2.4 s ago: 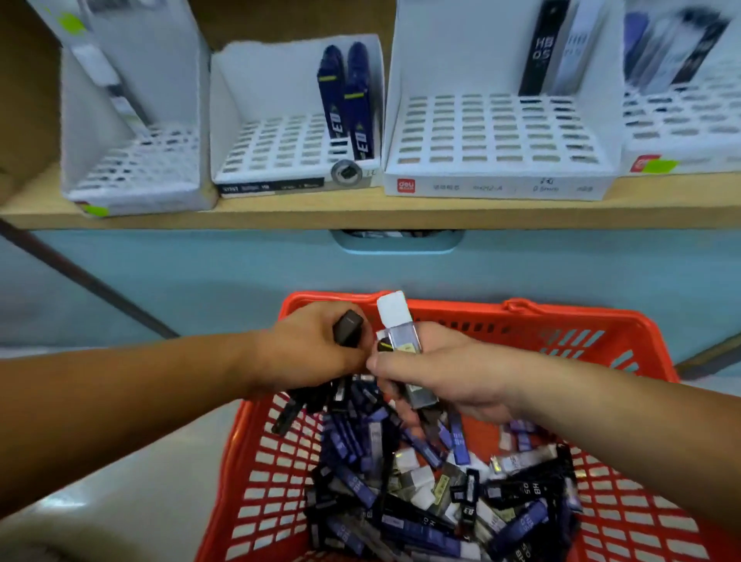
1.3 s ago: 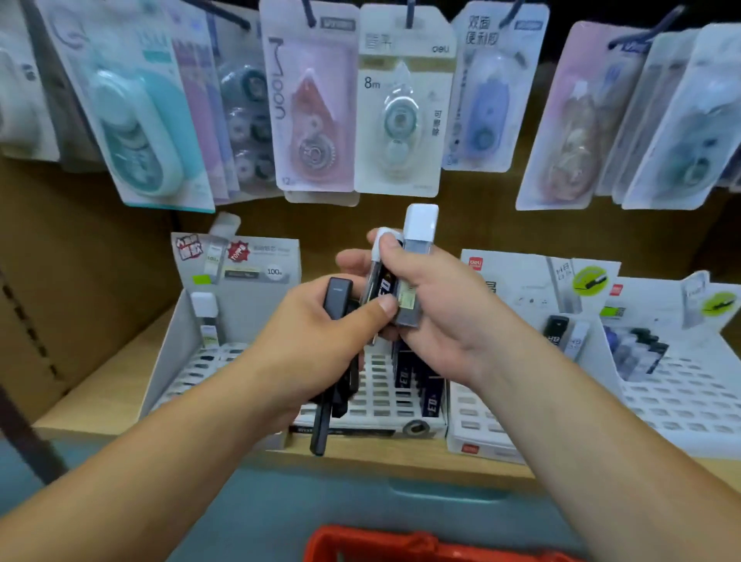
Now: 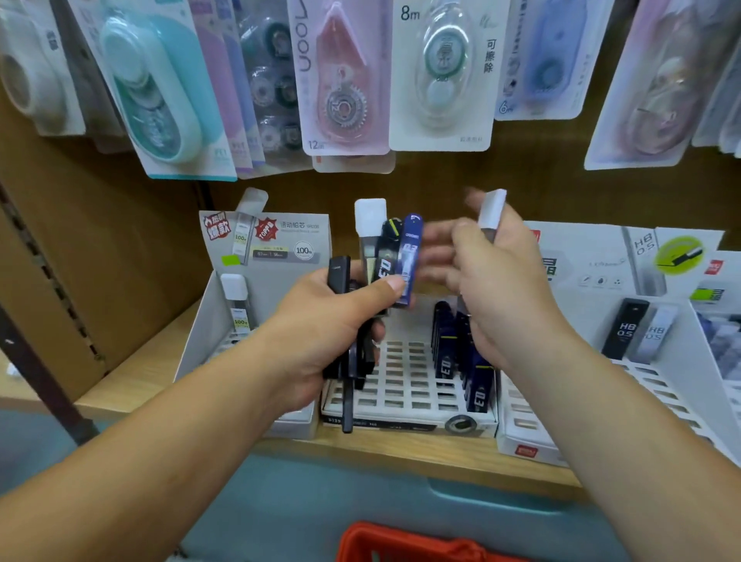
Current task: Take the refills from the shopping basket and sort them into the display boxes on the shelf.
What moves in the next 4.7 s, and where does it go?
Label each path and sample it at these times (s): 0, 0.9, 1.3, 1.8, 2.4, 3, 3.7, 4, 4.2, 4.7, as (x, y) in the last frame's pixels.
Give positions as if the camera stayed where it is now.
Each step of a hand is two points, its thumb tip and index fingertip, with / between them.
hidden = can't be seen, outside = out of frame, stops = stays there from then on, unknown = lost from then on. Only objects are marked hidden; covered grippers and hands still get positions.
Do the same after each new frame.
clear lead refill case with white cap: (486, 232) (381, 285) (322, 273) (212, 304) (220, 304) (224, 299) (229, 292) stops
clear lead refill case with white cap: (370, 232) (311, 256) (241, 239) (139, 276) (130, 275) (168, 267) (322, 273) (275, 274) (238, 275) (265, 272)
blue 0.3 lead refill case: (406, 260) (348, 289) (287, 274) (187, 303) (181, 303) (214, 299) (347, 308) (286, 334) (247, 339) (204, 315)
black 0.3 lead refill case: (387, 253) (320, 280) (257, 265) (153, 298) (147, 298) (183, 295) (325, 304) (273, 314) (233, 317) (184, 290)
black 0.5 lead refill case with square cap: (338, 284) (276, 299) (206, 289) (108, 323) (98, 326) (133, 321) (278, 326) (224, 328) (181, 333) (133, 310)
left hand: (399, 282)/(399, 284) (327, 294)/(320, 309) (261, 283)/(262, 291) (161, 312)/(163, 321) (155, 311)/(161, 318) (189, 311)/(196, 317) (335, 329)/(338, 339) (279, 341)/(273, 356) (238, 345)/(238, 357) (194, 316)/(201, 323)
right hand: (457, 216)/(457, 188) (376, 274)/(387, 255) (329, 245)/(338, 231) (216, 288)/(215, 278) (225, 286)/(216, 280) (234, 274)/(229, 258) (353, 289)/(362, 271) (281, 269)/(283, 257) (243, 268)/(245, 268) (293, 235)/(297, 241)

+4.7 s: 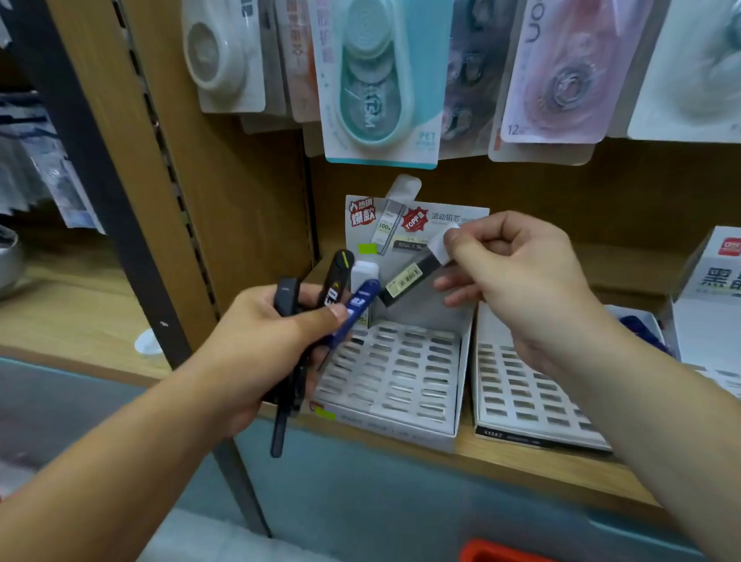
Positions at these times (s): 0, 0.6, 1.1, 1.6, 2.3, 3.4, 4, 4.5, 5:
clear lead refill case with white cap: (417, 269) (373, 314) (381, 302) (366, 305) hidden hidden hidden (376, 303) (376, 303)
blue 0.3 lead refill case: (353, 312) (341, 318) (338, 319) (335, 321) (351, 267) (352, 262) (442, 287) (613, 280) outside
black 0.3 lead refill case: (335, 284) (320, 296) (316, 298) (313, 300) (313, 256) (320, 249) (415, 265) (579, 250) outside
black 0.3 lead refill case: hidden hidden hidden hidden hidden (423, 304) (495, 263) (737, 228) outside
black HB 0.5 lead refill case: hidden hidden hidden hidden hidden (417, 333) (488, 310) (680, 298) outside
black 0.5 lead refill case with square cap: (286, 301) (279, 320) (276, 318) (273, 321) (285, 294) (295, 278) (381, 288) (534, 271) (719, 281)
left hand: (343, 312)/(350, 319) (329, 314)/(337, 317) (327, 318)/(335, 314) (323, 318)/(329, 315) (342, 277)/(352, 263) (340, 263)/(344, 255) (424, 286)/(429, 280) (591, 277)/(596, 271) outside
right hand: (454, 231)/(457, 237) (390, 304)/(378, 276) (375, 286)/(393, 265) (369, 280)/(365, 274) (318, 347)/(361, 295) (448, 322)/(448, 314) (516, 288)/(522, 273) outside outside

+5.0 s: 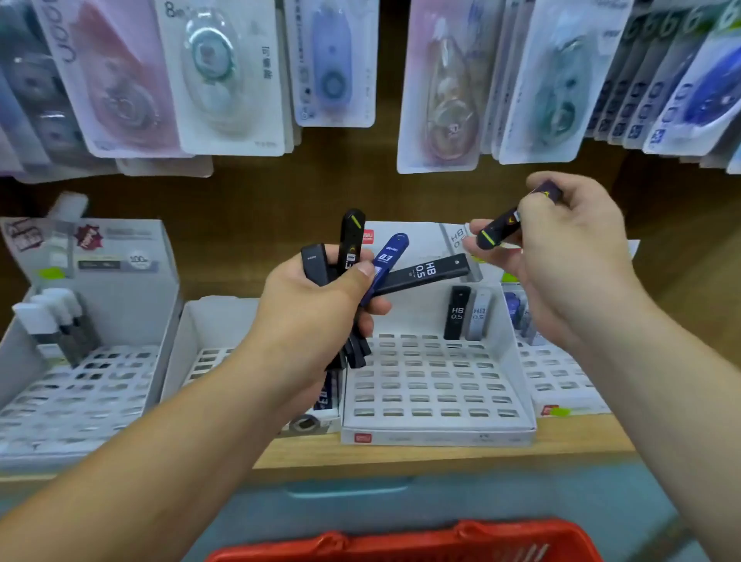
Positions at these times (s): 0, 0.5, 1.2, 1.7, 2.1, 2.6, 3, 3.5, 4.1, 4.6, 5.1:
blue 0.3 lead refill case: (383, 265) (427, 270) (435, 331) (439, 328) (409, 250) (395, 249) (359, 240) (433, 321) (435, 323) (370, 290) (296, 345)
black 0.3 lead refill case: (350, 243) (399, 259) (410, 315) (406, 308) (368, 244) (355, 243) (320, 232) (400, 296) (399, 302) (332, 256) (238, 341)
black 0.3 lead refill case: (516, 217) (531, 292) (510, 278) (498, 295) (463, 314) (439, 321) (488, 325) (525, 280) (506, 297) (447, 301) (346, 304)
black HB 0.5 lead refill case: (421, 275) (458, 280) (466, 314) (462, 322) hidden hidden hidden (457, 314) stops
black HB 0.5 lead refill case: hidden hidden hidden hidden (394, 340) (384, 330) (410, 330) (481, 328) (469, 335) hidden hidden
black 0.5 lead refill case with square cap: (316, 268) (365, 280) (377, 325) (375, 324) (347, 276) (332, 280) (356, 300) (385, 325) (384, 330) (312, 295) (189, 434)
left hand: (367, 261)/(373, 256) (412, 268)/(414, 262) (418, 331)/(426, 327) (422, 330)/(425, 323) (400, 262)/(407, 252) (388, 261)/(391, 246) (349, 247)/(350, 235) (417, 316)/(425, 310) (417, 326)/(426, 317) (354, 289)/(367, 278) (247, 360)/(265, 368)
right hand: (524, 208)/(522, 185) (488, 260)/(486, 269) (480, 293)/(476, 282) (464, 308)/(461, 299) (408, 332)/(432, 328) (388, 342)/(396, 308) (445, 314)/(433, 312) (478, 296)/(489, 284) (471, 316)/(470, 306) (390, 264)/(389, 259) (305, 322)/(304, 311)

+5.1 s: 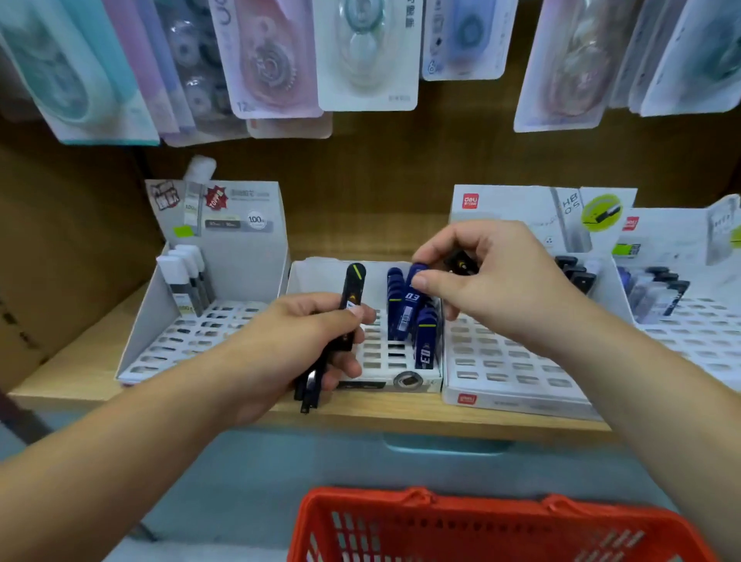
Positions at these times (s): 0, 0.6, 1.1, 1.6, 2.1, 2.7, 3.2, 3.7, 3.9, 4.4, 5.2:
blue 0.3 lead refill case: (409, 302) (395, 313) (387, 301) (397, 309) (397, 326) (398, 323) (398, 327) (398, 324) (398, 327) (399, 325) hidden
black 0.3 lead refill case: (351, 297) (359, 299) (374, 270) (362, 278) (374, 294) (374, 294) (374, 294) (375, 295) (375, 294) (358, 260) (282, 208)
black 0.3 lead refill case: (462, 264) (435, 281) (437, 251) (439, 265) (433, 275) (437, 273) (438, 273) (438, 278) (431, 284) (452, 249) (299, 273)
black 0.5 lead refill case with square cap: (310, 377) (305, 383) (327, 374) (305, 374) (309, 379) (308, 381) (307, 381) (309, 381) (310, 381) (309, 354) (233, 312)
left hand: (359, 315)/(374, 324) (361, 317)/(360, 325) (376, 291)/(378, 299) (363, 295)/(364, 300) (362, 318)/(364, 306) (362, 320)/(365, 310) (361, 320)/(364, 309) (362, 321)/(364, 310) (362, 321)/(365, 309) (369, 283)/(366, 295) (285, 230)/(279, 237)
right hand: (418, 281)/(419, 269) (393, 289)/(377, 275) (386, 252)/(406, 255) (392, 279)/(402, 278) (385, 297)/(397, 289) (390, 295)/(403, 291) (391, 292)/(405, 288) (392, 302)/(403, 297) (382, 303)/(397, 303) (436, 221)/(413, 219) (304, 285)/(312, 260)

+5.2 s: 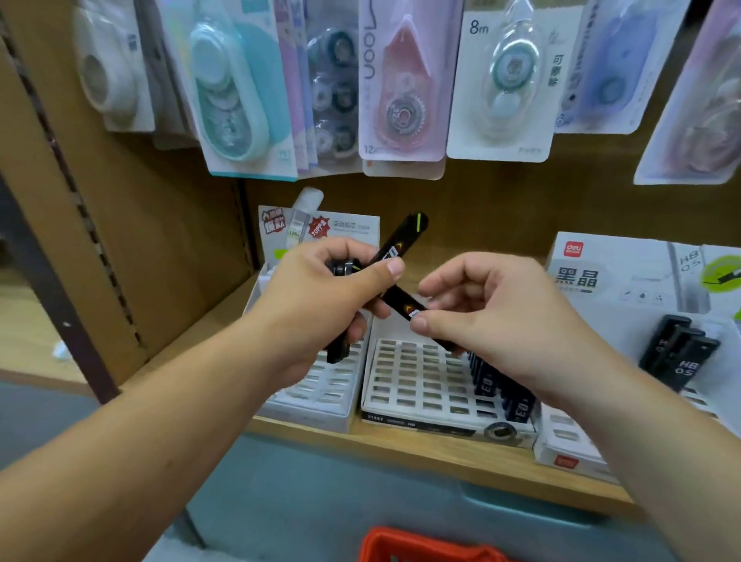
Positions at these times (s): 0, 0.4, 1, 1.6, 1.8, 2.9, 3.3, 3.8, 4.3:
black 0.3 lead refill case: (396, 246) (369, 260) (356, 288) (347, 318) (349, 318) (389, 296) (397, 321) (387, 332) (383, 333)
black 0.3 lead refill case: (416, 313) (395, 296) (392, 290) (394, 310) (389, 312) (381, 330) (381, 330) hidden hidden
black 0.3 lead refill case: hidden hidden hidden hidden hidden hidden hidden (331, 323) (346, 307)
black 0.5 lead refill case with square cap: (339, 341) (321, 350) (287, 370) (282, 388) (281, 389) (314, 373) (322, 352) (316, 324) (333, 309)
left hand: (396, 266)/(389, 273) (371, 280)/(365, 283) (349, 300)/(351, 308) (348, 333)/(347, 331) (350, 331)/(348, 329) (381, 321)/(379, 308) (353, 324)/(367, 297) (344, 280)/(346, 280) (347, 260)/(356, 260)
right hand: (410, 322)/(421, 298) (424, 292)/(431, 273) (391, 297)/(394, 294) (394, 305)/(399, 285) (387, 291)/(394, 285) (400, 276)/(410, 257) (406, 307)/(406, 289) (397, 317)/(396, 312) (382, 294)/(376, 285)

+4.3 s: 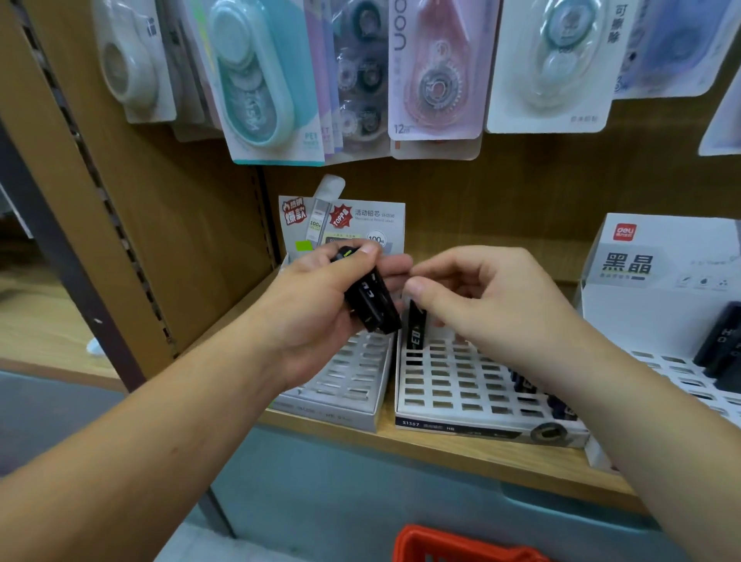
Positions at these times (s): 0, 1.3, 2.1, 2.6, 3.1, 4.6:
black 0.3 lead refill case: (375, 299) (424, 315) (418, 332) (418, 342) (418, 342) hidden
black 0.3 lead refill case: hidden hidden (372, 271) (411, 300) (435, 305) hidden
black 0.5 lead refill case with square cap: (361, 301) (356, 318) (350, 306) (365, 289) (359, 289) (660, 325)
left hand: (375, 249)/(384, 250) (391, 285)/(396, 271) (381, 281)/(389, 270) (410, 286)/(407, 289) (395, 303)/(397, 296) (651, 301)/(652, 274)
right hand: (413, 285)/(406, 276) (429, 300)/(421, 279) (415, 311)/(409, 305) (439, 281)/(434, 258) (451, 289)/(452, 258) (714, 288)/(718, 285)

